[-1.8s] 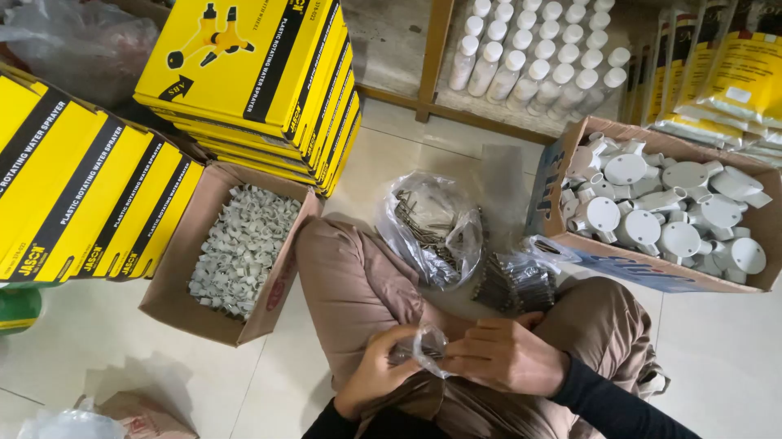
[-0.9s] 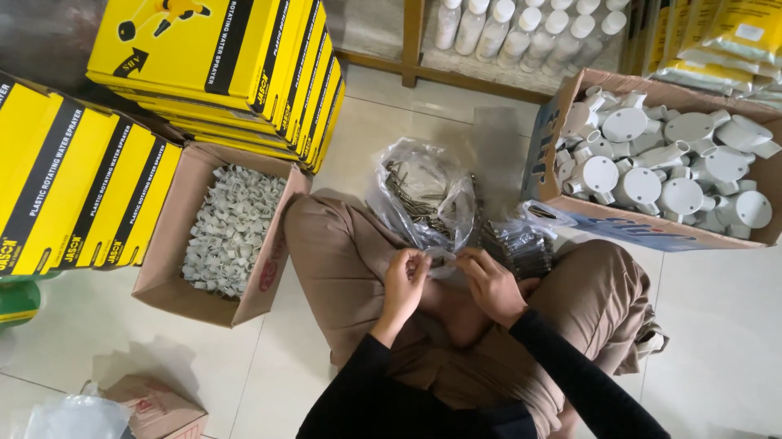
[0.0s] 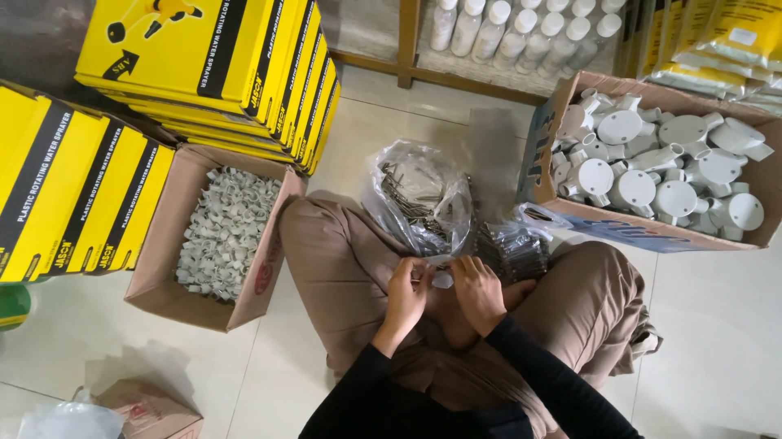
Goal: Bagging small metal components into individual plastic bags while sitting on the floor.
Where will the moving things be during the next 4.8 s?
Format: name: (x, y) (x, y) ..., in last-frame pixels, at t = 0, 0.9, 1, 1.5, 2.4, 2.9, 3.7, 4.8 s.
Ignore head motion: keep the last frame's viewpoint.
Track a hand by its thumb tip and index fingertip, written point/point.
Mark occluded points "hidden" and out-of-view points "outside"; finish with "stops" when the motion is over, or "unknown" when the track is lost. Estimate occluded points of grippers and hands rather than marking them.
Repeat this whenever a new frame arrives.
small clear plastic bag: (441, 273) (439, 272) (438, 271) (434, 257) (429, 258) (433, 267) (430, 270) (432, 258)
bunch of metal nails: hidden hidden hidden hidden (431, 211) (440, 256) hidden hidden
right hand: (453, 268)/(455, 273) (456, 279)/(456, 280) (458, 279)/(455, 277) (424, 224)/(417, 207) (431, 214)/(432, 207) (447, 261)/(442, 254) (438, 265)/(446, 270) (420, 213)/(419, 206)

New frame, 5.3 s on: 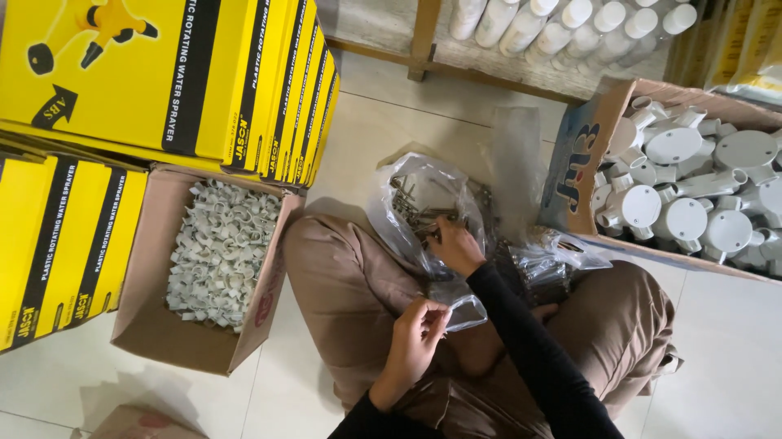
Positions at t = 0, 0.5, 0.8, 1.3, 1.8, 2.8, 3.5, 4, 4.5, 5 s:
small clear plastic bag: (457, 306) (456, 313) (461, 321) (458, 329) (462, 327) (455, 304) (456, 315) (460, 322) stops
bunch of metal nails: (430, 232) (465, 238) (487, 309) hidden hidden hidden hidden hidden hidden hidden
bunch of metal nails: hidden hidden hidden hidden hidden (439, 245) (451, 248) (465, 319) hidden hidden
right hand: (429, 238)/(438, 232) (472, 234)/(471, 226) (489, 317)/(475, 304) (478, 334)/(472, 334) (483, 294)/(478, 286) (439, 255)/(438, 243) (454, 247)/(450, 239) (476, 323)/(470, 314) (462, 322)/(457, 313) (479, 328)/(474, 319)

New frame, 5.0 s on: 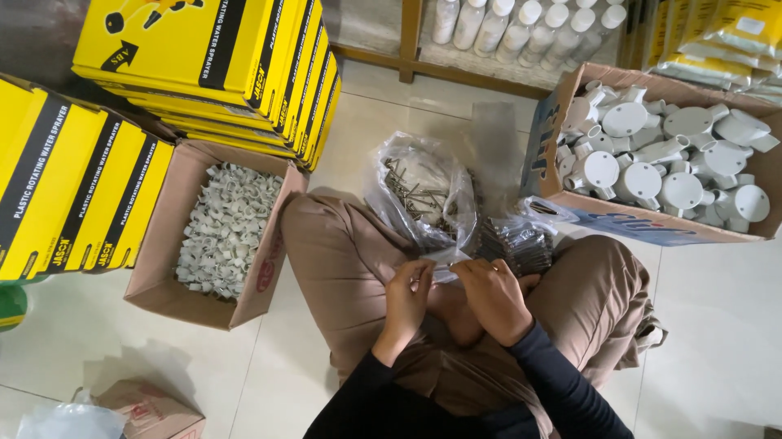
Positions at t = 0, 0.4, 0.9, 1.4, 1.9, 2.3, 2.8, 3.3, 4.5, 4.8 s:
bunch of metal nails: hidden hidden hidden (428, 204) (454, 246) (444, 271) hidden hidden hidden hidden
left hand: (431, 270)/(435, 264) (429, 272)/(430, 262) (426, 269)/(427, 264) (427, 266)/(429, 261) (420, 275)/(417, 265) (427, 277)/(423, 268) stops
right hand: (457, 270)/(452, 262) (461, 263)/(449, 263) (444, 224)/(431, 219) (441, 210)/(428, 204) (462, 246)/(451, 241) (466, 270)/(449, 270) (457, 262)/(453, 261) (461, 262)/(455, 261) (477, 277)/(457, 274) (455, 218)/(441, 209)

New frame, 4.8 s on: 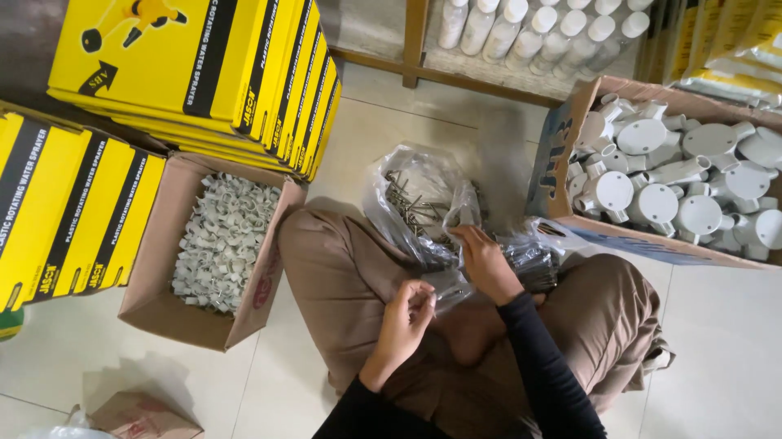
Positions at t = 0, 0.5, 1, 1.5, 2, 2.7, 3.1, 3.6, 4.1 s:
bunch of metal nails: hidden hidden (423, 210) (447, 208) (465, 296) hidden hidden hidden hidden
right hand: (462, 241)/(448, 231) (419, 215)/(406, 209) (431, 211)/(432, 206) (453, 209)/(451, 209) (472, 302)/(469, 295) (456, 300)/(450, 290) (460, 286)/(456, 280) (431, 222)/(421, 207) (425, 216)/(411, 205)

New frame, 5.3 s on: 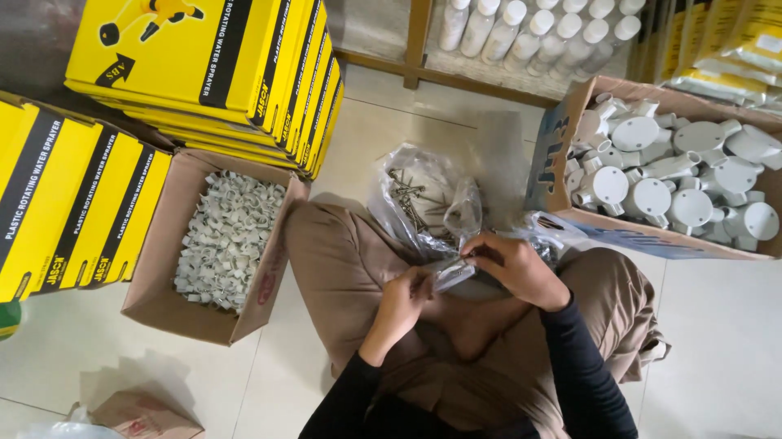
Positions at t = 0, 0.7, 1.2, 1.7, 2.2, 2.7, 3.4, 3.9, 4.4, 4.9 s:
small clear plastic bag: (447, 274) (453, 292) (448, 289) (445, 284) (444, 280) (448, 267) (448, 270) (451, 282) stops
bunch of metal nails: (457, 262) (453, 293) hidden hidden hidden hidden hidden hidden hidden hidden
bunch of metal nails: hidden hidden hidden hidden hidden hidden (421, 186) (457, 262) hidden hidden
left hand: (433, 278)/(435, 280) (436, 289)/(442, 279) (439, 289)/(439, 276) (439, 293)/(441, 278) (435, 291)/(436, 276) (431, 279)/(436, 267) (434, 282)/(440, 271) (434, 294)/(438, 272) (435, 299)/(438, 279) (433, 301)/(438, 283)
right hand: (467, 261)/(461, 250) (468, 285)/(447, 287) (456, 295)/(454, 292) (453, 292)/(448, 290) (462, 267)/(454, 282) (412, 200)/(414, 185) (426, 191)/(421, 182) (470, 259)/(459, 252) (465, 297)/(458, 295) (466, 264)/(460, 251)

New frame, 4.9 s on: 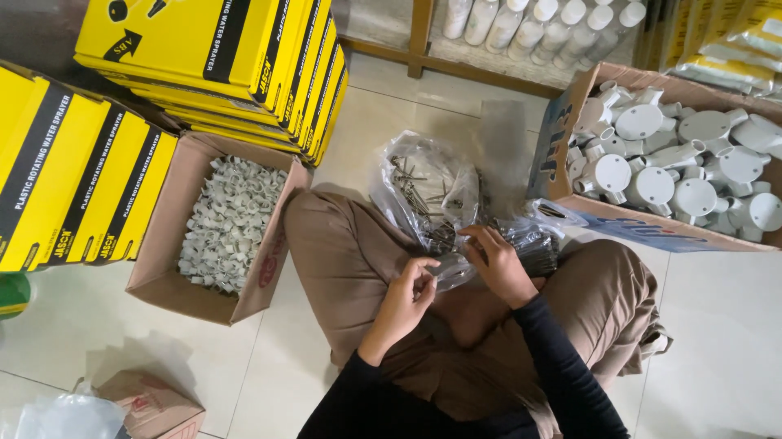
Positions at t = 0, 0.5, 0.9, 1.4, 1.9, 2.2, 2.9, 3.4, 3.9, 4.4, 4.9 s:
small clear plastic bag: (450, 271) (449, 275) (446, 267) (445, 272) (452, 272) (455, 266) (449, 259) (452, 249) (454, 260) (442, 265) (449, 251)
bunch of metal nails: hidden (432, 227) (455, 228) (454, 278) hidden hidden hidden hidden hidden hidden hidden
left hand: (432, 284)/(437, 266) (431, 281)/(437, 264) (431, 278)/(434, 263) (432, 282)/(434, 264) (434, 284)/(437, 262) (438, 282)/(447, 261) (442, 254)/(445, 248) (441, 241)/(441, 236) (437, 263)/(438, 245) (455, 271)/(434, 242) (437, 252)/(430, 243)
right hand: (465, 248)/(460, 235) (444, 239)/(432, 227) (454, 234)/(449, 218) (452, 285)/(456, 272) (472, 287)/(469, 271) (441, 296)/(445, 291) (478, 257)/(483, 246) (465, 243)/(472, 242) (460, 265)/(460, 245) (462, 273)/(453, 252) (447, 203)/(434, 190)

